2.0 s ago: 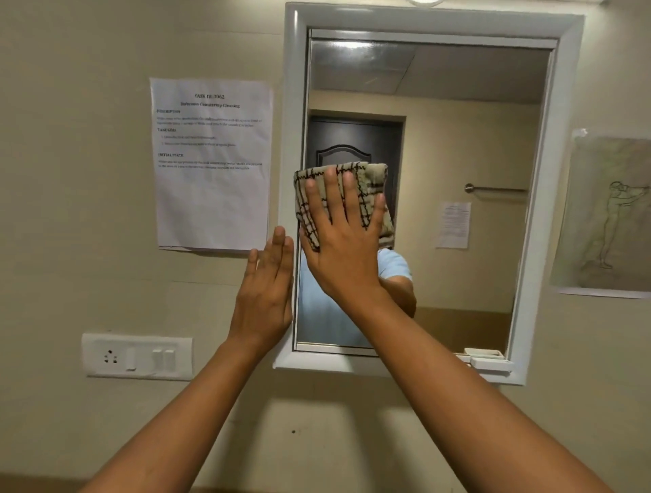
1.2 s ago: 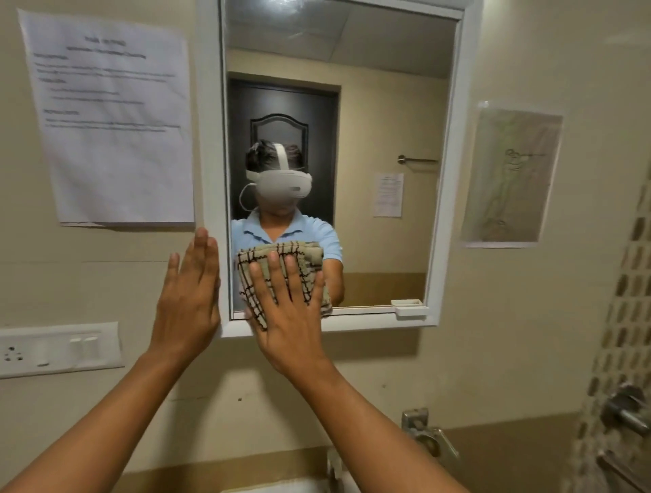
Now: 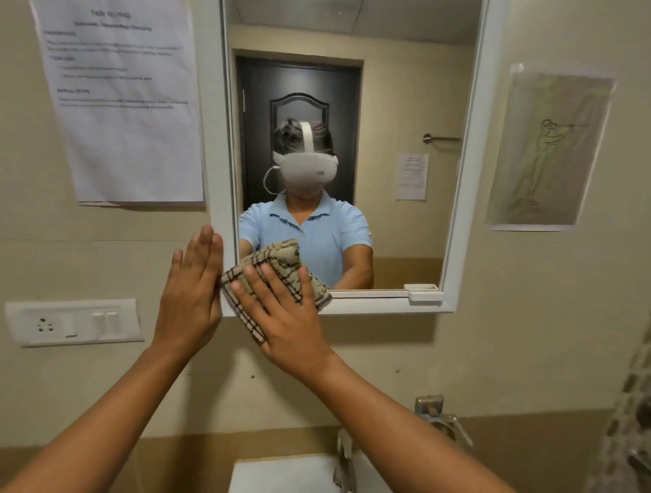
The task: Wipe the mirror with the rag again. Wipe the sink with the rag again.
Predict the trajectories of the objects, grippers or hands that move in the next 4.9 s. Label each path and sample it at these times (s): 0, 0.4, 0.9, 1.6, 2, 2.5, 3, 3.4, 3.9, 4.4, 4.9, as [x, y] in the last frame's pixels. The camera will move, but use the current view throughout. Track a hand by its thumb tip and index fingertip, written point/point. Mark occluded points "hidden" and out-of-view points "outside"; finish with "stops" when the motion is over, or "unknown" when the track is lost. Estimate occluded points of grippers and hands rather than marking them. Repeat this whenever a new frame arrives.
beige checked rag: [273, 287] [325, 293] [383, 315] [452, 351] [406, 434] outside outside [301, 483] [315, 484] [265, 483] outside
left hand: [216, 280]/[216, 234] [217, 316]/[225, 258] [213, 318]/[224, 260] [233, 316]/[227, 262] [319, 388]/[299, 347] [334, 491]/outside outside outside/[242, 485] outside outside/[229, 486] outside/[240, 492]
right hand: [259, 315]/[244, 279] [326, 322]/[296, 302] [394, 349]/[358, 317] [454, 370]/[448, 329] [412, 398]/[393, 408] outside outside/[310, 490] outside/[293, 464] outside/[302, 466] outside/[239, 472] outside

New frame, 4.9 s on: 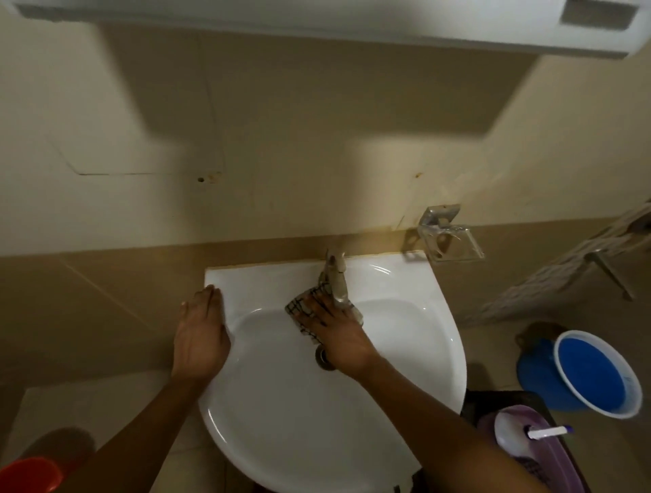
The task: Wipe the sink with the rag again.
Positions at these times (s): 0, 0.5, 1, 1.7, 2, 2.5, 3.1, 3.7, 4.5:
beige checked rag: [319, 310] [387, 280] [391, 275] [411, 276] [436, 305] [445, 389] [424, 437] [425, 443] [240, 438]
left hand: [213, 328]/[214, 298] [274, 318]/[263, 299] [280, 312]/[264, 297] [282, 312]/[265, 295] [277, 322]/[263, 295] [232, 394]/[222, 353] [222, 414]/[213, 375] [221, 430]/[207, 392] [189, 385]/[200, 367]
right hand: [332, 339]/[299, 309] [364, 291]/[364, 269] [382, 294]/[375, 270] [399, 289]/[396, 265] [425, 324]/[422, 291] [424, 406]/[421, 387] [407, 462]/[395, 430] [439, 470]/[392, 409] [207, 461]/[235, 408]

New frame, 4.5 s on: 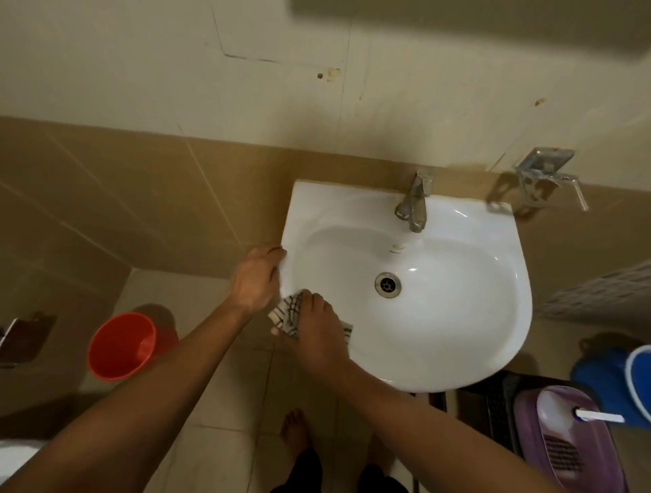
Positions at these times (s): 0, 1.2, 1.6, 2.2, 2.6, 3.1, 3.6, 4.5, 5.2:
beige checked rag: [305, 319] [446, 309] [448, 259] [404, 256] [436, 287] [429, 275] [366, 238] [394, 287] [348, 332]
left hand: [272, 265]/[282, 256] [320, 255]/[289, 233] [320, 252]/[289, 230] [320, 253]/[290, 229] [318, 253]/[289, 230] [321, 253]/[289, 230] [303, 256]/[289, 230] [307, 248]/[289, 229] [313, 248]/[291, 231]
right hand: [277, 327]/[304, 296] [444, 322]/[434, 291] [453, 272]/[435, 272] [400, 264]/[385, 266] [435, 311]/[426, 281] [401, 286]/[431, 266] [358, 231]/[387, 240] [387, 308]/[382, 283] [339, 323]/[338, 316]

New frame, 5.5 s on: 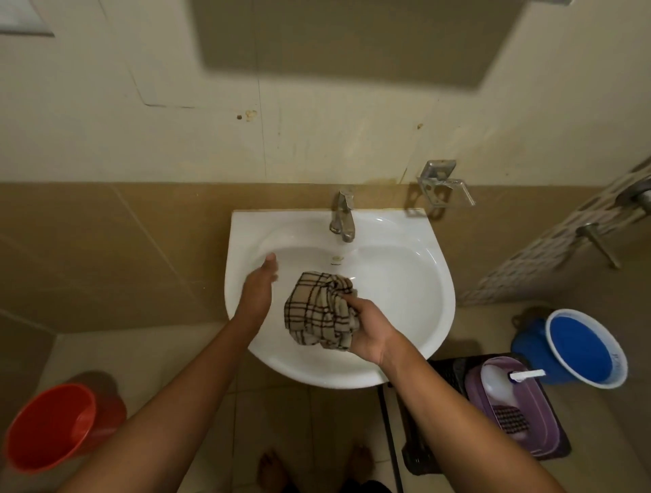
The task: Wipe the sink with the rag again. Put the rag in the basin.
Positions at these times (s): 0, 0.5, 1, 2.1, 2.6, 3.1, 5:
beige checked rag: [320, 310] [365, 308] [459, 338] [591, 386] [640, 427] [599, 444] [528, 421]
left hand: [271, 255]/[281, 265] [357, 302]/[361, 295] [465, 312]/[440, 313] [558, 366]/[592, 362] outside/[632, 422] [608, 451]/[592, 437] [507, 430]/[525, 417]
right hand: [339, 296]/[317, 303] [366, 304]/[362, 293] [465, 328]/[452, 313] [595, 405]/[608, 389] outside [600, 439]/[603, 434] [517, 416]/[533, 428]

